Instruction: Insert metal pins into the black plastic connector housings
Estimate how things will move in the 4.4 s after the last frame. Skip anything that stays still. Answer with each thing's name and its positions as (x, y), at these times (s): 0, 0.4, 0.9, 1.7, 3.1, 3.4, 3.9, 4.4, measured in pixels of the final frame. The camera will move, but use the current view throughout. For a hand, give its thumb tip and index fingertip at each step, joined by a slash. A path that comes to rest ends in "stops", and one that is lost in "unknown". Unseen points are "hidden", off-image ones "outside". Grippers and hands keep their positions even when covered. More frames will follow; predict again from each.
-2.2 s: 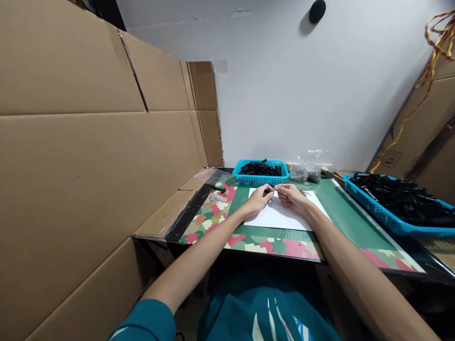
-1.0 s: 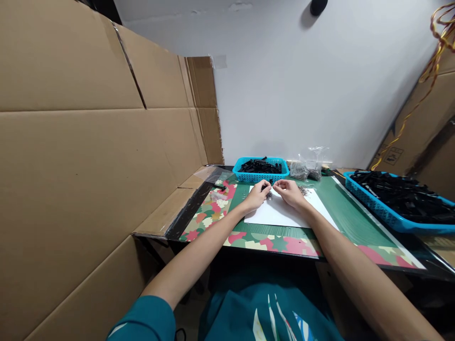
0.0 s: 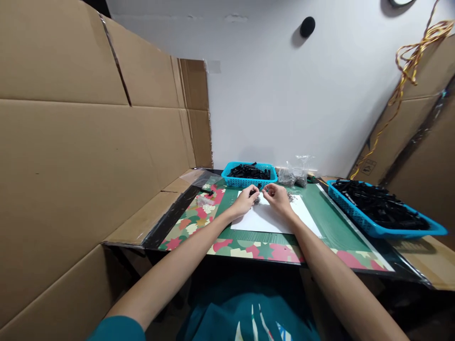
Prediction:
right hand: (263, 191)/(263, 193) (263, 191)/(262, 192) (270, 185)/(270, 187) (260, 190)/(265, 192) (261, 187)/(264, 191) (261, 188)/(263, 190) (262, 190)/(264, 194) (271, 191)/(272, 193)

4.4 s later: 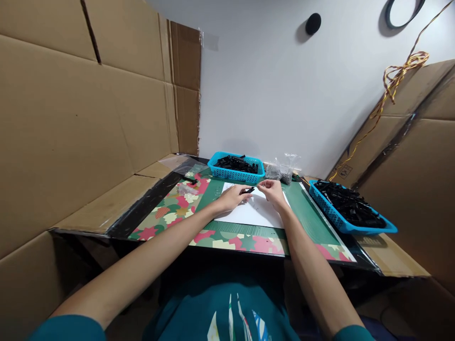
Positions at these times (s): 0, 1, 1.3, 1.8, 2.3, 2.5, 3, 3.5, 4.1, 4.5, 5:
black plastic connector housing: (247, 190) (249, 195) (250, 194) (250, 194) (250, 195) (252, 197) (254, 199) (255, 200) (253, 199) (245, 186) (250, 187)
left hand: (252, 194)/(253, 189) (254, 198)/(255, 201) (254, 197)/(254, 201) (254, 197)/(254, 202) (256, 193)/(249, 204) (256, 193)/(249, 204) (256, 197)/(255, 202) (256, 199)/(253, 206) (254, 200)/(256, 201) (249, 192)/(251, 183) (248, 194)/(251, 183)

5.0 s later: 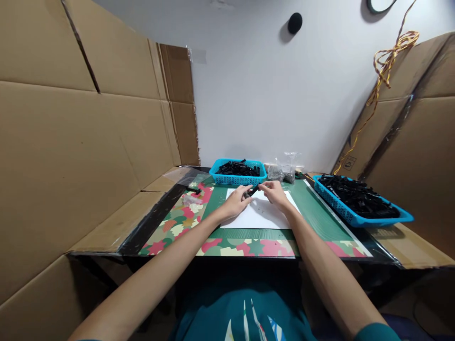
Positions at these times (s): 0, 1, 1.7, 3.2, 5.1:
left hand: (251, 197)/(254, 186) (241, 188)/(247, 189) (231, 175)/(226, 171) (251, 204)/(254, 202) (254, 208)/(257, 205)

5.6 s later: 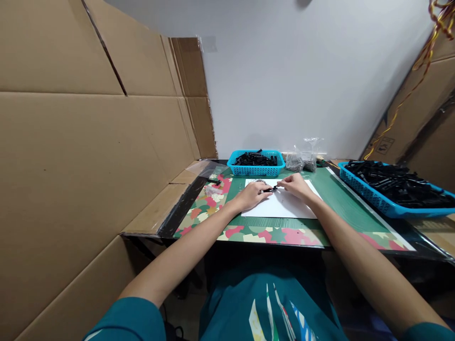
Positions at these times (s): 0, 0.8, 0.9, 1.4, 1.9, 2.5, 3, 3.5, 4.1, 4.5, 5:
right hand: (278, 184)/(284, 191) (283, 164)/(283, 183) (282, 164)/(283, 182) (285, 168)/(290, 183) (281, 186)/(282, 189) (284, 189)/(286, 192) (281, 189)/(288, 192) (306, 156)/(293, 173) (286, 161)/(285, 185) (281, 163)/(284, 186) (276, 166)/(282, 187)

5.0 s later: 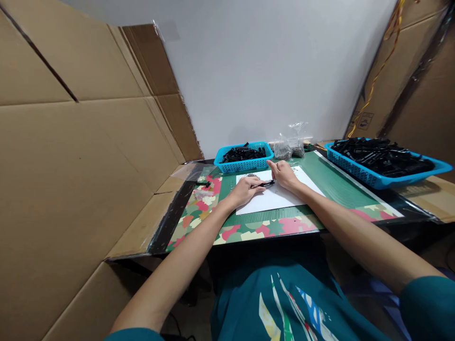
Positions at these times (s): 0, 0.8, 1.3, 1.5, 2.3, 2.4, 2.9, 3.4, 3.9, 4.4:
black plastic connector housing: (266, 184) (255, 175) (258, 176) (258, 179) (253, 180) stops
left hand: (267, 188)/(269, 186) (257, 173)/(258, 172) (261, 181)/(263, 178) (262, 183)/(264, 181) (259, 182)/(262, 177) (259, 182)/(262, 178) (257, 175)/(260, 177) (259, 178)/(260, 179) stops
right hand: (264, 159)/(273, 179) (272, 190)/(279, 188) (270, 187)/(274, 187) (263, 176)/(268, 178) (259, 176)/(259, 180) (260, 177)/(260, 180) (260, 173)/(262, 178) (258, 176)/(262, 178) (259, 179)/(262, 179) (259, 180)/(265, 182)

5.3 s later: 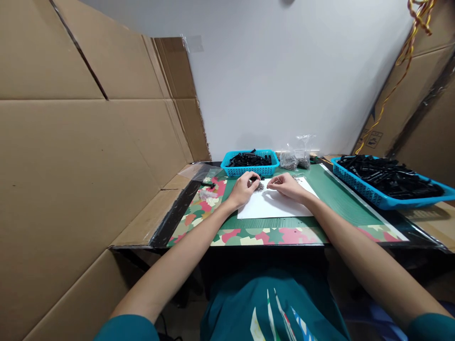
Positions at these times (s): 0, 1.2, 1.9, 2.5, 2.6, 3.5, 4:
black plastic connector housing: (253, 179) (254, 179) (256, 181) (263, 178) (263, 179) (259, 182) (265, 175)
left hand: (259, 180)/(260, 181) (258, 180)/(260, 180) (258, 183)/(262, 182) (267, 184)/(265, 183) (266, 184)/(265, 183) (264, 184)/(265, 184) (265, 182)/(264, 171)
right hand: (266, 187)/(269, 190) (288, 182)/(287, 182) (266, 191)/(266, 191) (265, 179)/(269, 185) (264, 179)/(268, 185) (262, 182)/(267, 187) (266, 178)/(269, 182)

